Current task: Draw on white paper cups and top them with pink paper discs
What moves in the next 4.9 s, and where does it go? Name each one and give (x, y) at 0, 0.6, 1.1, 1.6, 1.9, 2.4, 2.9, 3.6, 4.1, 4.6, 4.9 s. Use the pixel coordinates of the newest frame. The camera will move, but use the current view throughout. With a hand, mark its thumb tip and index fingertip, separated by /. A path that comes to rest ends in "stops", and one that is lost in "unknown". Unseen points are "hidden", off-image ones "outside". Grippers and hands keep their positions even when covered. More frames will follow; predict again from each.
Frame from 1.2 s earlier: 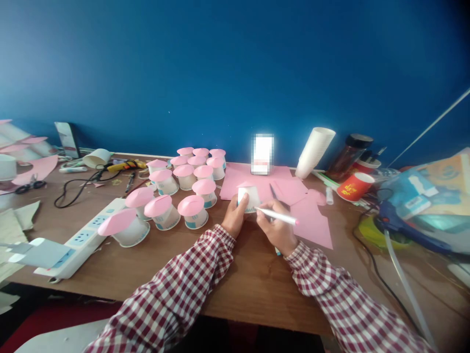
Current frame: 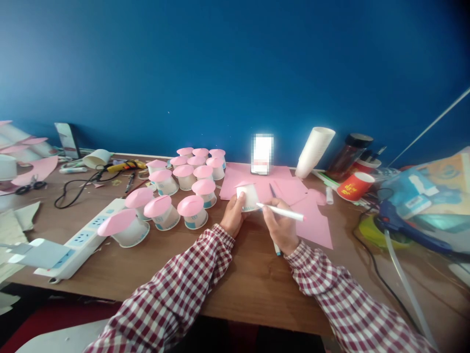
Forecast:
right hand: (265, 206)/(263, 205) (263, 207)/(261, 207) (260, 207)/(260, 207) (260, 207)/(260, 207) (259, 210)/(259, 210) (266, 203)/(267, 205) (263, 205)/(264, 206) (260, 207)/(262, 208) (260, 207)/(265, 210) (262, 207)/(265, 208) (273, 199)/(272, 200)

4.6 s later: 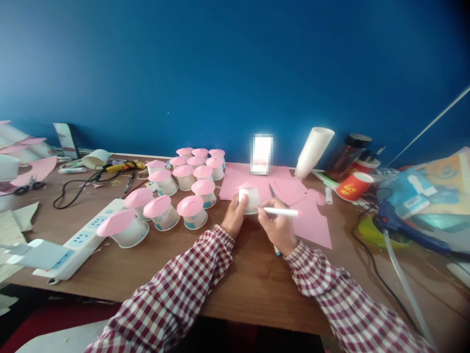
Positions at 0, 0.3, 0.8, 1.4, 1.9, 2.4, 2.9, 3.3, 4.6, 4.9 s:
white marker with pink end: (280, 212) (289, 207) (283, 212) (280, 214) (280, 214) (279, 212) (273, 210) (267, 207) hidden hidden
left hand: (247, 194)/(251, 194) (238, 189)/(249, 187) (240, 189)/(247, 189) (244, 195)/(242, 187) (240, 198)/(238, 186) (240, 212)/(234, 200) (264, 219)/(264, 222) (265, 212)/(261, 228) unknown
right hand: (261, 207)/(264, 208) (273, 199)/(272, 201) (274, 198)/(269, 196) (271, 200)/(269, 199) (271, 200)/(268, 199) (273, 201)/(270, 197) (271, 201)/(274, 188) (267, 204)/(266, 187) (162, 169)/(166, 158) (136, 168)/(150, 154)

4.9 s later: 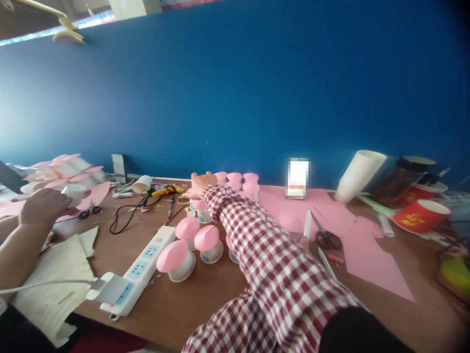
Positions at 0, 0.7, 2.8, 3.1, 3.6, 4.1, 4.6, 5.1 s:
white marker with pink end: hidden (306, 231) hidden (318, 231) (316, 228) (317, 229) (322, 234) (327, 228)
white paper cup with pink disc: (195, 193) (243, 152) hidden (363, 228) stops
white paper cup with pink disc: (226, 203) (226, 203) (232, 183) (303, 184) (347, 215) (398, 248) (406, 250) (406, 250)
right hand: (184, 195)/(194, 181) (241, 162)/(248, 128) (234, 190)/(224, 166) (308, 187)/(296, 158) (360, 221)/(342, 192) (400, 236)/(390, 216) (333, 254)/(325, 248) (327, 242)/(315, 235)

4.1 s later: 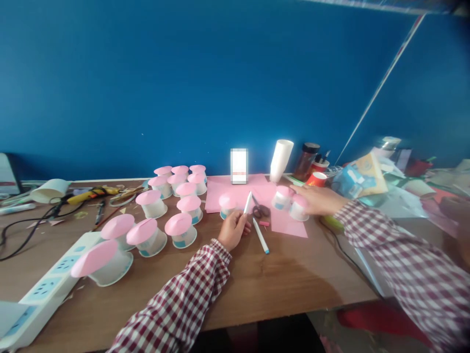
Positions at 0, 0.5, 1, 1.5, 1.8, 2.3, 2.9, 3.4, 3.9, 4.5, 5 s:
white paper cup with pink disc: (181, 229) (181, 229) (181, 229) (181, 229) (181, 229) (173, 225) (168, 217) stops
white paper cup with pink disc: (190, 208) (190, 208) (190, 208) (190, 208) (190, 208) (190, 208) (190, 208) (192, 207) (181, 208) hidden hidden
left hand: (248, 213)/(249, 218) (246, 216)/(251, 219) (244, 214)/(246, 213) (193, 251)/(198, 246) (189, 251)/(192, 235) (183, 243)/(180, 233) (190, 234)/(189, 230) (195, 229)/(202, 211) (196, 227)/(195, 225) (204, 192)/(184, 173) (201, 185)/(179, 172)
right hand: (299, 198)/(294, 186) (252, 218)/(249, 216) (247, 209)/(242, 208) (251, 210)/(246, 211) (247, 215)/(242, 214) (245, 218)/(239, 215) (244, 220)/(238, 216) (243, 222)/(237, 218) (245, 220)/(239, 217) (248, 216)/(242, 213) (247, 216)/(241, 213)

